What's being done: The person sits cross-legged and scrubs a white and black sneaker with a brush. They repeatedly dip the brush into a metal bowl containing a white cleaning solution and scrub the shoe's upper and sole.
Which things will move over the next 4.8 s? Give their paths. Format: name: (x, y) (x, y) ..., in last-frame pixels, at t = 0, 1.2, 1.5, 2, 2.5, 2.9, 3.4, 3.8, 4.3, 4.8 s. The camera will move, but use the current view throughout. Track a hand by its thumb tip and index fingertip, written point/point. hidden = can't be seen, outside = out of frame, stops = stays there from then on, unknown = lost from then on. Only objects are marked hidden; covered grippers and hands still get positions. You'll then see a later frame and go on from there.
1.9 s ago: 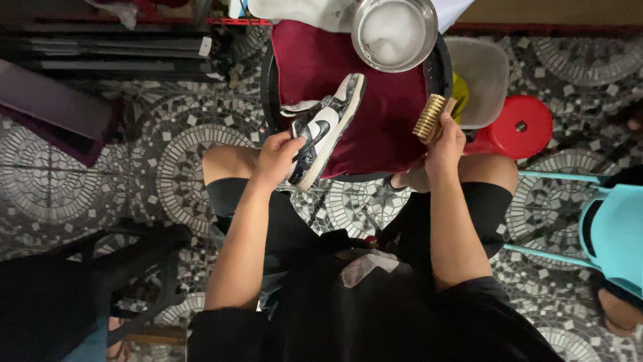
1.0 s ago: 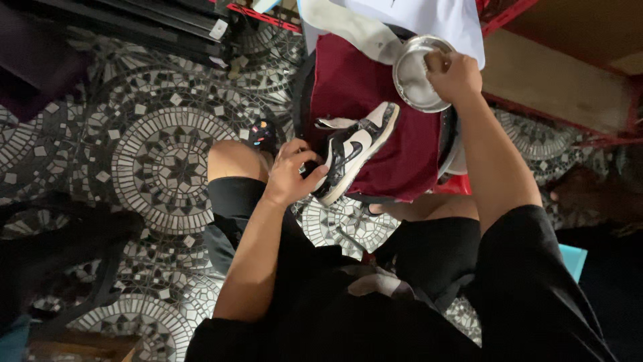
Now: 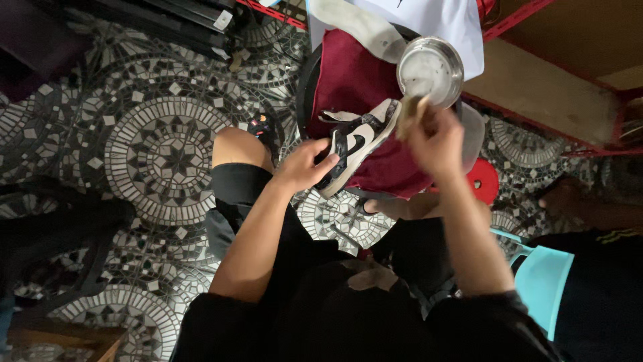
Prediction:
white and black sneaker: (360, 141) (364, 140) (359, 142) (356, 153) (357, 144) (356, 154) (351, 148) (353, 145) (352, 150) (349, 150)
wooden scrub brush: (412, 117) (353, 168) (344, 177) (374, 136) (351, 161) (386, 117) (367, 143) (362, 163) (360, 153) (362, 162)
left hand: (339, 159)/(331, 160) (341, 140)/(348, 148) (339, 138)/(348, 152) (338, 140)/(342, 153) (341, 144)/(344, 155) (338, 143)/(342, 152) (345, 135)/(348, 141) (346, 136)/(352, 146) (347, 141)/(354, 154) (349, 143)/(357, 155)
right hand: (408, 120)/(418, 111) (353, 171)/(359, 154) (348, 178)/(352, 173) (366, 151)/(375, 141) (354, 166)/(365, 166) (379, 133)/(388, 129) (370, 146)/(378, 141) (362, 167)/(367, 152) (359, 159)/(367, 159) (359, 177)/(367, 169)

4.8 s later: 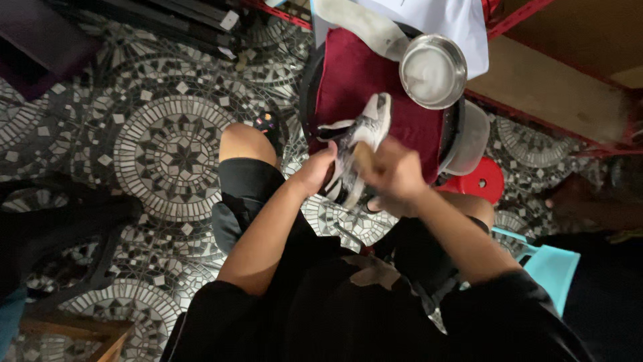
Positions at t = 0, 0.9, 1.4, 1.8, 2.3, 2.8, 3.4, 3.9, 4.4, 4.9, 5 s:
wooden scrub brush: (364, 158) (346, 172) (383, 120) (352, 159) (383, 128) (350, 172) (365, 146) (368, 137) (354, 167) (375, 128) (350, 155)
left hand: (351, 140)/(359, 151) (348, 140)/(360, 155) (342, 140)/(352, 154) (343, 137)/(353, 148) (341, 139)/(348, 146) (343, 138)/(347, 142) (342, 136)/(348, 145) (337, 139)/(347, 145) (343, 138)/(354, 141) (340, 141)/(340, 145) (341, 141)/(343, 146)
right hand: (361, 173)/(369, 165) (353, 179)/(365, 177) (368, 134)/(381, 137) (356, 157)/(365, 158) (372, 144)/(379, 138) (354, 176)/(358, 163) (365, 147)/(374, 151) (360, 149)/(372, 153) (356, 171)/(364, 167) (367, 142)/(378, 140) (356, 153)/(366, 158)

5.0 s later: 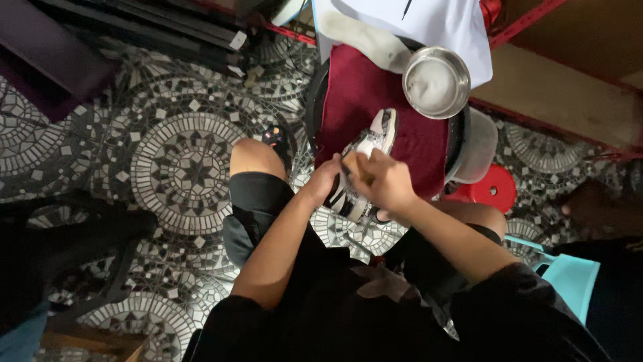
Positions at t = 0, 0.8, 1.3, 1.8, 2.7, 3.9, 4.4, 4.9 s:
white and black sneaker: (362, 151) (356, 164) (354, 164) (359, 146) (346, 141) (348, 157) (350, 162) (355, 159)
wooden scrub brush: (355, 166) (374, 155) (369, 165) (428, 167) (431, 190) (440, 181) (450, 156) (444, 73)
left hand: (345, 153)/(348, 157) (349, 149)/(356, 160) (348, 150)/(358, 163) (349, 137)/(358, 143) (352, 157)/(358, 169) (397, 149)/(384, 157) (396, 162)/(386, 167) (387, 159)/(408, 166)
right hand: (360, 164)/(370, 169) (369, 172)/(379, 162) (363, 181)/(375, 173) (428, 172)/(432, 158) (446, 189)/(431, 186) (452, 182)/(439, 180) (456, 155)/(454, 152) (444, 82)/(450, 89)

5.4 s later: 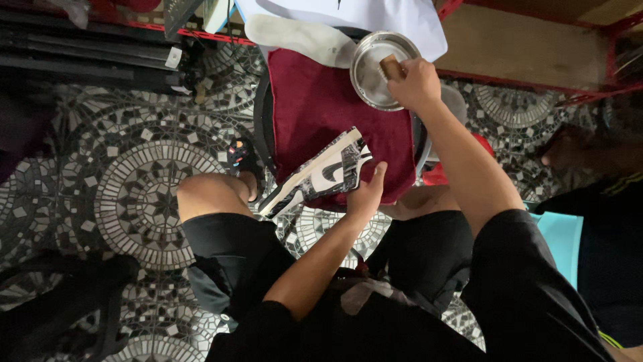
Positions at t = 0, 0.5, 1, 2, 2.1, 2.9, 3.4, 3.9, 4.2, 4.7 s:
wooden scrub brush: (391, 68) (408, 59) (416, 72) (364, 158) (364, 153) (365, 162) (361, 166) (374, 157) (356, 162) (341, 164)
left hand: (384, 164)/(363, 170) (373, 160)/(367, 166) (370, 181)/(362, 175) (360, 178)/(351, 173) (356, 177)/(352, 165) (353, 186)/(358, 187) (356, 189)/(357, 183) (364, 200)/(362, 194) (378, 218)/(368, 210) (358, 179)/(356, 167)
right hand: (394, 81)/(401, 86) (405, 73)/(411, 62) (414, 80)/(429, 68) (370, 170)/(373, 144) (368, 172)/(368, 145) (367, 176)/(371, 154) (365, 177)/(370, 162) (371, 175)/(376, 161) (361, 177)/(362, 164) (337, 182)/(343, 164)

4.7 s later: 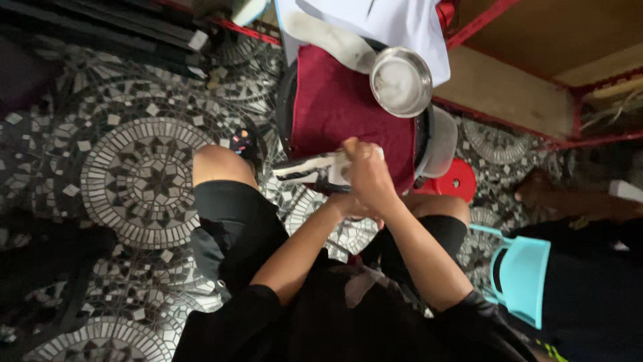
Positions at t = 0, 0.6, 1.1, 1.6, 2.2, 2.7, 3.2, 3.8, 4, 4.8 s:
white and black sneaker: (325, 169) (326, 168) (328, 167) (324, 168) (363, 146) (396, 162) (395, 148) (398, 146) (395, 152) (392, 160)
wooden scrub brush: (351, 151) (356, 158) (358, 168) (376, 159) (440, 182) (448, 176) (418, 163) (444, 149) (437, 151) (434, 160)
left hand: (361, 170)/(360, 159) (385, 207)/(372, 172) (379, 211)/(365, 180) (389, 203)/(372, 179) (404, 197)/(390, 178) (396, 171)/(381, 167) (383, 150)/(409, 147) (362, 180)/(414, 150) (361, 195)/(416, 158) (367, 200)/(417, 164)
right hand: (344, 167)/(352, 151) (353, 176)/(360, 152) (365, 182)/(374, 161) (373, 171)/(386, 153) (445, 183)/(450, 172) (446, 188)/(470, 169) (409, 178)/(432, 158) (429, 164)/(449, 147) (427, 166)/(450, 145) (422, 181)/(440, 160)

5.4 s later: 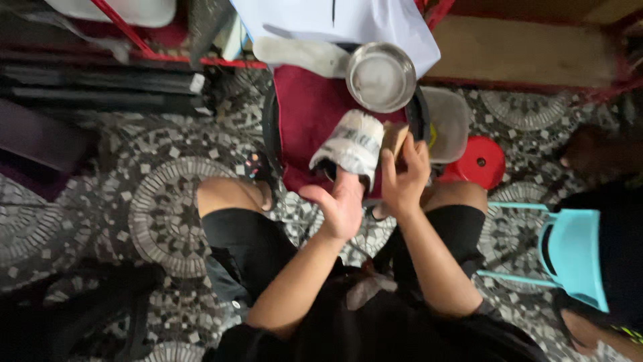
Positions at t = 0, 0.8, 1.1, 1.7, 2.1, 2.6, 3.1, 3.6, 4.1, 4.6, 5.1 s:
white and black sneaker: (349, 147) (325, 157) (344, 154) (328, 158) (330, 161) (332, 163) (330, 161) (323, 159) stops
wooden scrub brush: (396, 143) (387, 160) (407, 162) (342, 178) (346, 165) (360, 159) (348, 167) (408, 77) (381, 69) (390, 56) (321, 153)
left hand: (300, 192)/(340, 138) (275, 164)/(314, 139) (274, 172)/(328, 136) (278, 180)/(312, 176) (291, 186)/(331, 173) (287, 189)/(329, 173) (283, 184)/(328, 171) (273, 191)/(309, 174) (280, 188)/(311, 177) (311, 177)/(318, 185) (321, 174)/(323, 176)
right hand: (386, 152)/(402, 133) (388, 161)/(395, 146) (406, 164)/(413, 147) (334, 188)/(351, 166) (344, 172)/(356, 163) (352, 167)/(362, 166) (341, 177)/(351, 164) (405, 85)/(415, 92) (382, 80)/(390, 83) (383, 59)/(400, 70) (320, 160)/(331, 144)

